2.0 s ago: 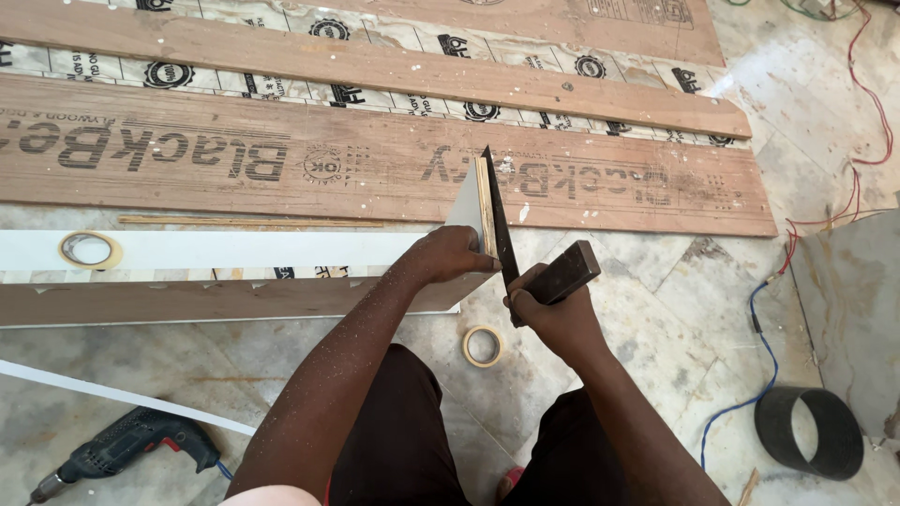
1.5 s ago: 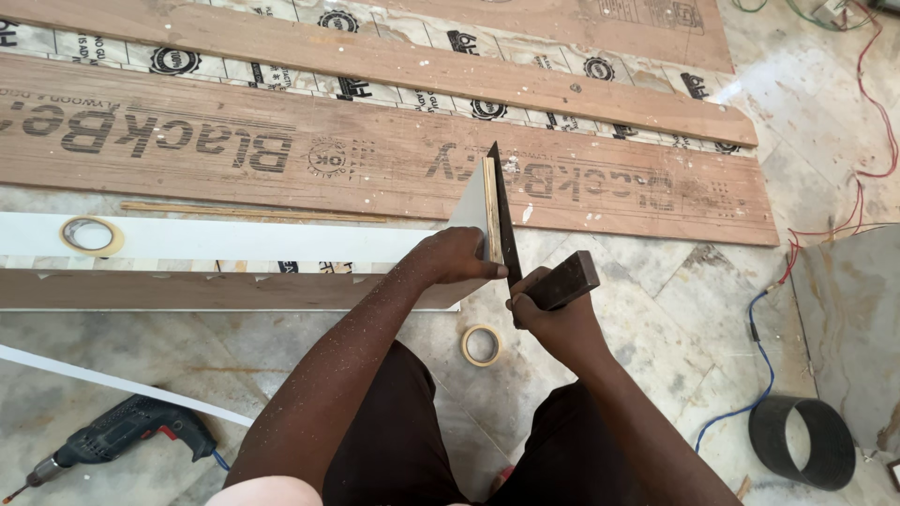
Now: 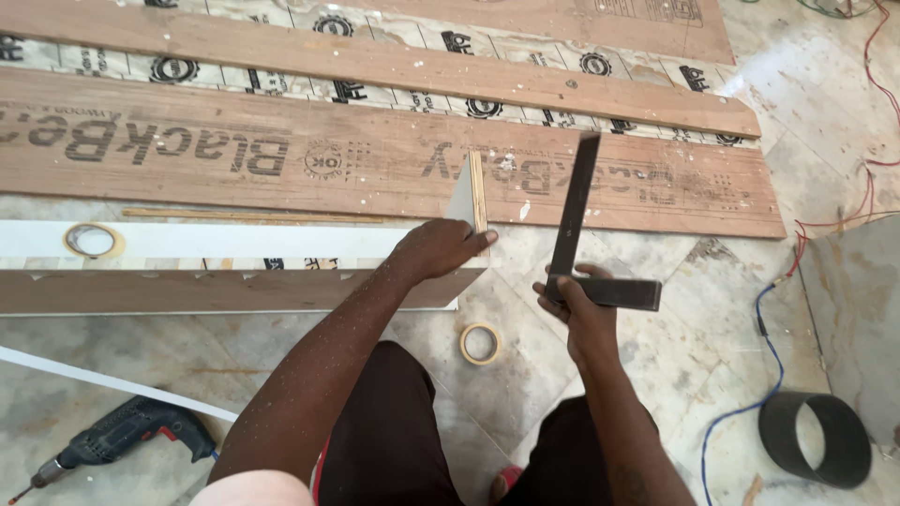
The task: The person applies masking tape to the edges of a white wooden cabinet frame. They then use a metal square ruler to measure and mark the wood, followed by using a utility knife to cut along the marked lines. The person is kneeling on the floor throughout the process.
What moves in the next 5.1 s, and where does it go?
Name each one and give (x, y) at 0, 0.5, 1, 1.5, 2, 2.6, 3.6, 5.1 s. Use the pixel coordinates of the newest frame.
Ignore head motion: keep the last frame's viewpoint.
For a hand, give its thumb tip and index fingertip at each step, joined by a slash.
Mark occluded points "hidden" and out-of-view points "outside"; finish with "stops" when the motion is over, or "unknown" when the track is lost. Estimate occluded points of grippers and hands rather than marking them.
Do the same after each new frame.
dark metal try square: (567, 246) (525, 308) (522, 326) (515, 324) (512, 324) (519, 308) stops
left hand: (496, 236)/(462, 254) (500, 257)/(452, 262) (482, 262)/(457, 255) (497, 267)/(455, 264) (501, 242)/(453, 263) (494, 261)/(450, 259) outside unknown
right hand: (566, 283)/(575, 271) (535, 323)/(530, 321) (526, 340)/(516, 344) (516, 342)/(508, 350) (518, 354)/(509, 360) (512, 296)/(511, 298) outside unknown

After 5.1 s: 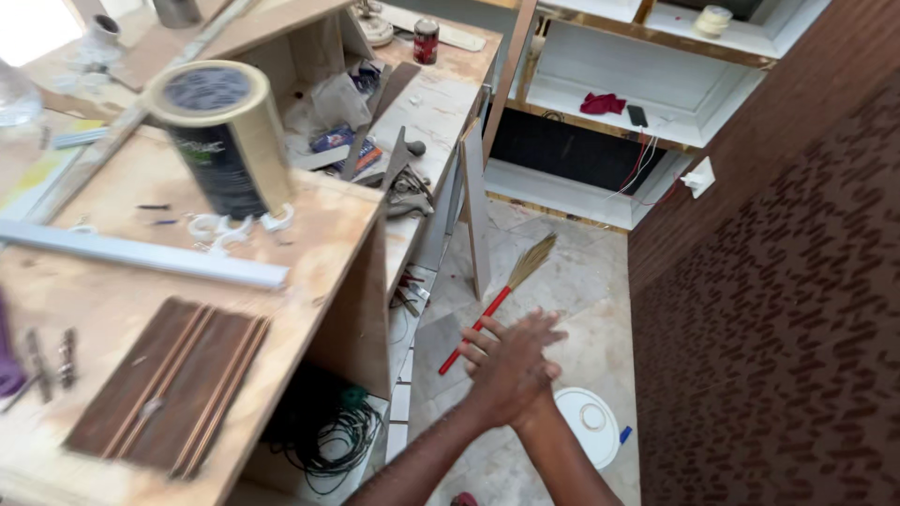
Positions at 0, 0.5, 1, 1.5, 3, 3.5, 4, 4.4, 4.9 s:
left hand: (558, 371)/(559, 334) (495, 231)/(484, 211) (437, 229)/(426, 218) (419, 241)/(402, 232) (404, 242)/(362, 234) (420, 272)/(414, 272) (414, 365)/(399, 384) (396, 351)/(380, 361) (402, 366)/(391, 374)
right hand: (524, 333)/(485, 322) (475, 252)/(451, 261) (398, 173)/(397, 167) (367, 187)/(365, 177) (380, 177)/(370, 172) (436, 299)/(442, 300) (395, 358)/(392, 364) (364, 368)/(364, 367) (401, 353)/(405, 355)

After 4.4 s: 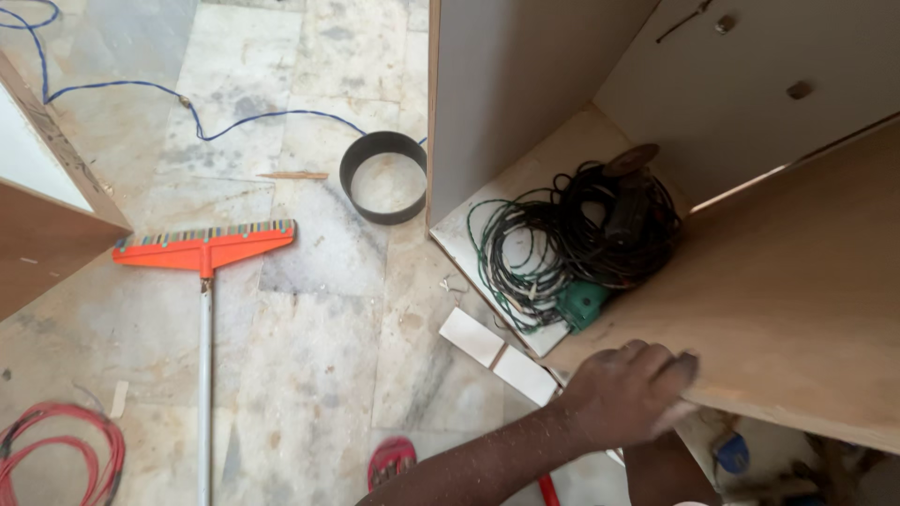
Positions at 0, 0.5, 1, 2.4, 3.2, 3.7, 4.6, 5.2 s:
metal file with black and yellow handle: hidden (626, 431) outside hidden hidden outside outside outside
left hand: (689, 415)/(687, 360) (641, 408)/(631, 371) outside unknown
right hand: (614, 338)/(614, 341) (627, 419)/(618, 424) outside unknown

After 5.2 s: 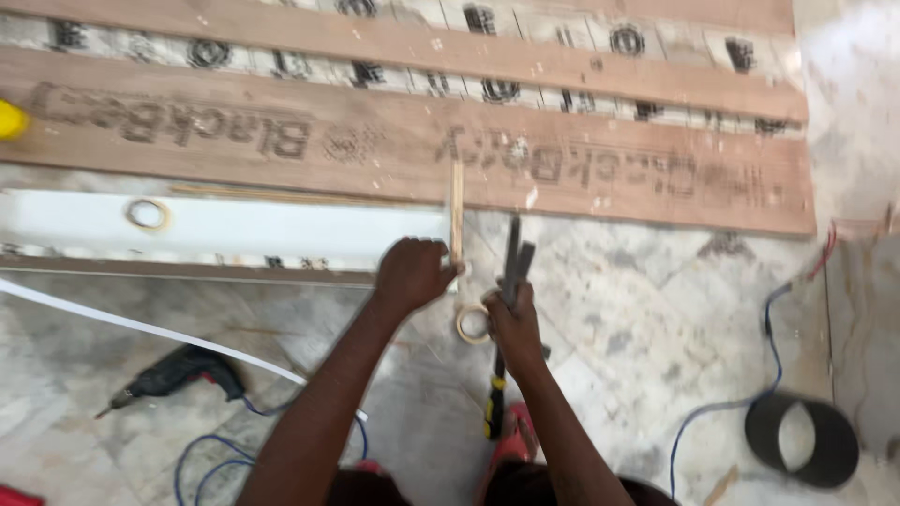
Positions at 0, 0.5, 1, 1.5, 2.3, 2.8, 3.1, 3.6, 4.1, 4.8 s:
metal file with black and yellow handle: (503, 330) (466, 324) (474, 344) (470, 350) (479, 361) (479, 362) (479, 361) (475, 360) (491, 359) (480, 366)
right hand: (490, 294)/(498, 283) (457, 287)/(455, 285) (457, 288)/(461, 292) (460, 296)/(458, 289) (460, 297)/(463, 291) (463, 297)/(464, 294) (461, 296)/(461, 294) (458, 296)/(460, 296) (470, 294)/(473, 290) (463, 300)/(462, 296)

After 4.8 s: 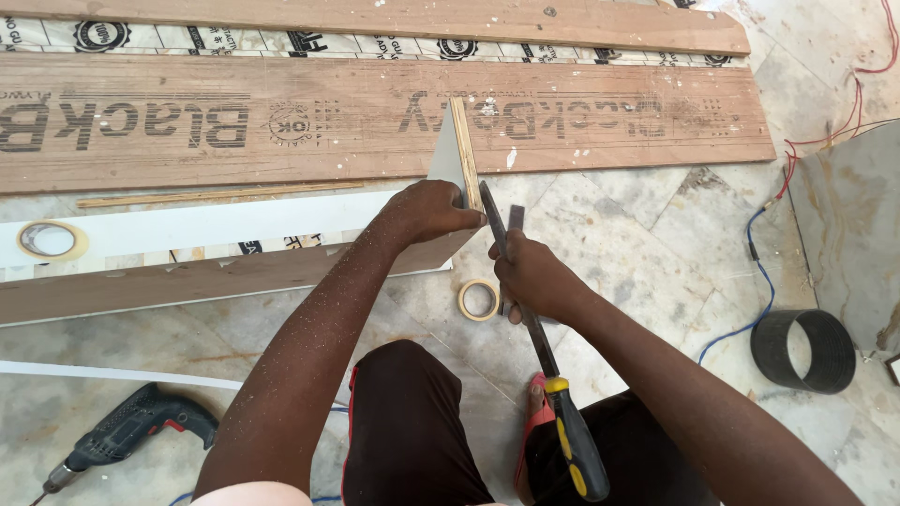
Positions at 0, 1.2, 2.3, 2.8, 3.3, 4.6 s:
metal file with black and yellow handle: (537, 335) (545, 339) (505, 312) (495, 331) (557, 372) (508, 351)
left hand: (482, 224)/(449, 223) (481, 223)/(447, 223) (485, 225)/(452, 222) (486, 222)/(449, 220) (485, 195)/(449, 217) (502, 192)/(465, 223)

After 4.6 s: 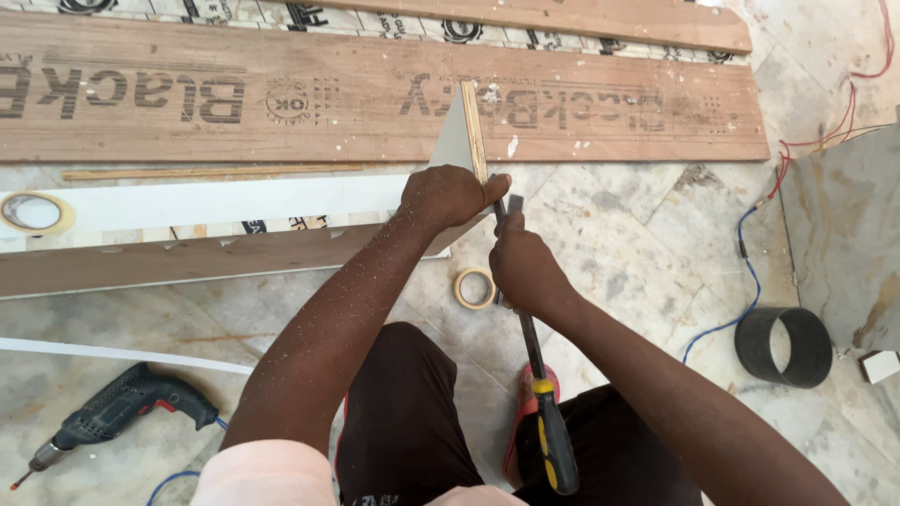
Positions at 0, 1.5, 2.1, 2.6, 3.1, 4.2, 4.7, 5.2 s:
dark metal try square: (515, 207) (515, 207) (515, 207) (515, 207) (537, 259) (486, 168) (491, 152) (498, 159)
metal file with black and yellow handle: (530, 337) (548, 313) (485, 378) (503, 376) stops
left hand: (509, 180)/(469, 210) (504, 205)/(444, 220) (491, 203)/(437, 224) (500, 205)/(440, 227) (487, 164)/(445, 216) (474, 198)/(438, 195) (470, 198)/(442, 158) (442, 253)/(478, 190)
right hand: (506, 248)/(509, 232) (510, 234)/(513, 231) (474, 346)/(480, 354) (506, 329)/(517, 326) (518, 304)/(529, 295) (476, 225)/(443, 223) (472, 216)/(437, 211) (465, 217)/(443, 210)

